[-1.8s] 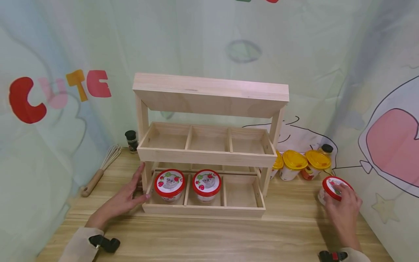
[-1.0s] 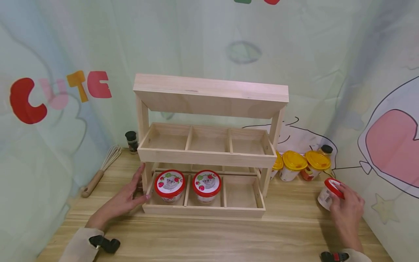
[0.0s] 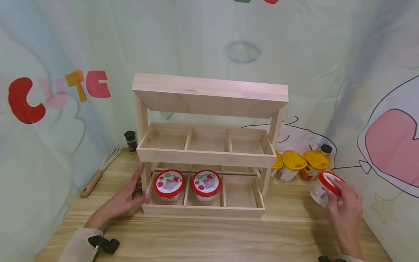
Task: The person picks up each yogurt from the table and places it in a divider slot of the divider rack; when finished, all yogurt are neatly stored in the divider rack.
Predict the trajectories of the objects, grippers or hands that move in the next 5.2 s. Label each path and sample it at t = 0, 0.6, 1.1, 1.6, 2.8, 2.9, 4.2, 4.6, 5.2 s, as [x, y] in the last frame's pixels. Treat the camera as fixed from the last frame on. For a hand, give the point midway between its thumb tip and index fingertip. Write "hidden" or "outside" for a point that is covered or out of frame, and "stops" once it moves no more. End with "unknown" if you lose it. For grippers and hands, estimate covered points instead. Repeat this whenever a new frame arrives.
red-lidded yogurt cup: [326, 188] [317, 186] [306, 187] [292, 188] [258, 186] [254, 186] [243, 185] stops
right hand: [320, 184] [310, 183] [299, 186] [285, 188] [249, 187] [245, 188] [234, 187] [233, 191] [240, 188]

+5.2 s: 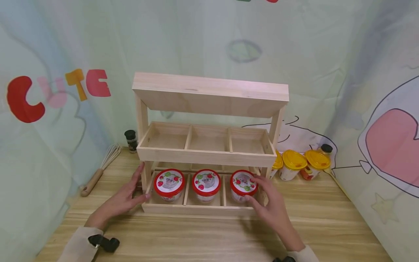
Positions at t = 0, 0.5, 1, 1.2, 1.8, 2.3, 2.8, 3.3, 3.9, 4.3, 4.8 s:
yellow-lidded strawberry yogurt cup: [276, 164] [276, 164] [276, 164] [276, 164] [276, 164] [276, 164] [276, 164] [275, 161] [275, 160] [277, 160] [282, 157]
right hand: [240, 188] [255, 183] [265, 176] [267, 174] [267, 171] [265, 169] [264, 166] [261, 163] [260, 161] [264, 162] [270, 158]

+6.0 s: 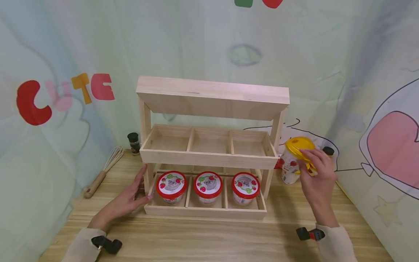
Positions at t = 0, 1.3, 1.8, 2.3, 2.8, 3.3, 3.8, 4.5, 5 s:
yellow-lidded strawberry yogurt cup: [296, 154] [307, 139] [301, 132] [286, 129] [273, 128] [260, 125] [246, 125] [233, 125] [222, 125]
right hand: [291, 155] [303, 143] [298, 138] [284, 135] [271, 134] [259, 132] [247, 133] [234, 133] [222, 132]

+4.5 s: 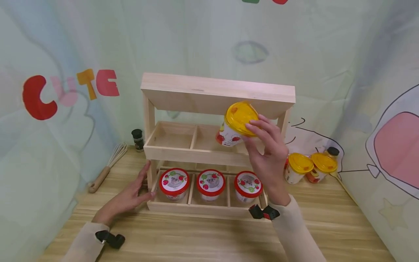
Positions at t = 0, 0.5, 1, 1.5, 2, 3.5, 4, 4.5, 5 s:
yellow-lidded strawberry yogurt cup: [238, 124] [226, 124] [218, 125] [209, 124] [198, 122] [173, 129] stops
right hand: [238, 131] [226, 131] [217, 131] [207, 130] [198, 127] [170, 133] [169, 132] [187, 135] [212, 141]

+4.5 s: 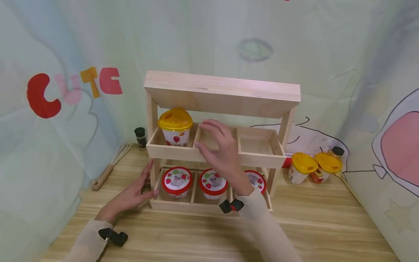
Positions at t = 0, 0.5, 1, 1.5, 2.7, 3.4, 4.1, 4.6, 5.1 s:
right hand: [190, 134] [215, 140] [233, 143] [247, 146] [287, 140] [292, 153] [285, 161] stops

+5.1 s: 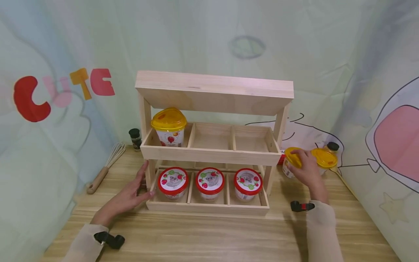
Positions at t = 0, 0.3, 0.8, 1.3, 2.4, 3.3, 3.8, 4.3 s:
yellow-lidded peach yogurt cup: [294, 162] [294, 162] [293, 162] [297, 158] [305, 148] [307, 143] [306, 138] [304, 134]
right hand: [280, 159] [281, 158] [282, 158] [287, 154] [295, 144] [298, 140] [299, 136] [297, 133]

